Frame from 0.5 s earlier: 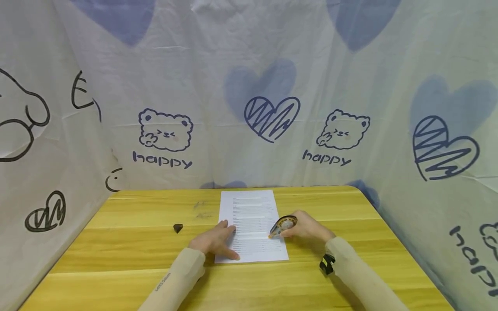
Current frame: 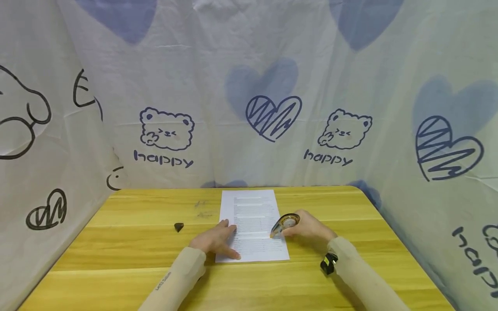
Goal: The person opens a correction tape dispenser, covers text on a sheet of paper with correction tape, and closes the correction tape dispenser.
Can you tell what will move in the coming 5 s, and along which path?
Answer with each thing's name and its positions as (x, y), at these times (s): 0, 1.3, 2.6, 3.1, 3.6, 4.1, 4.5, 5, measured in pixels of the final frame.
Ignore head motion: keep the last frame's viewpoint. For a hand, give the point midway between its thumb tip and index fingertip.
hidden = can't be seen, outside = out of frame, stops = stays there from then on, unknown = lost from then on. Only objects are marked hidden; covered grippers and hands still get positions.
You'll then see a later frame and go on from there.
correction tape dispenser: (286, 224) (274, 218) (271, 217) (271, 211) (268, 210) (261, 212) stops
small black dispenser cap: (179, 226) hidden hidden (203, 215) (218, 213) (233, 212) (240, 212) (241, 213)
left hand: (237, 236) (193, 217) (191, 220) (209, 217) (226, 213) (241, 212) (245, 212) (245, 213)
right hand: (280, 228) (268, 221) (266, 219) (265, 211) (263, 209) (258, 210) (255, 210) (253, 211)

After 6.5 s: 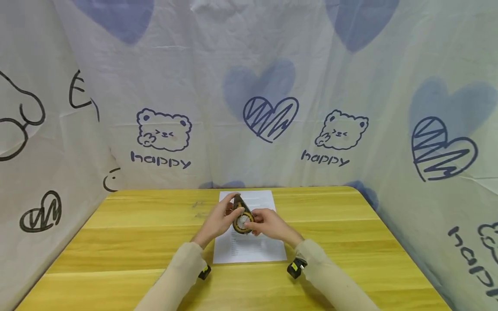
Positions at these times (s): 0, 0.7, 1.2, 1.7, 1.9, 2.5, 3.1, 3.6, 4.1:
correction tape dispenser: (242, 217) (220, 216) (199, 224) (181, 227) (178, 230) (172, 233) (169, 235) stops
small black dispenser cap: (237, 199) (223, 197) (205, 207) (186, 211) (184, 215) (177, 219) (175, 219) stops
left hand: (241, 197) (225, 193) (211, 205) (193, 210) (190, 214) (185, 218) (179, 218) (177, 219) unknown
right hand: (243, 221) (249, 216) (256, 216) (261, 215) (262, 216) stops

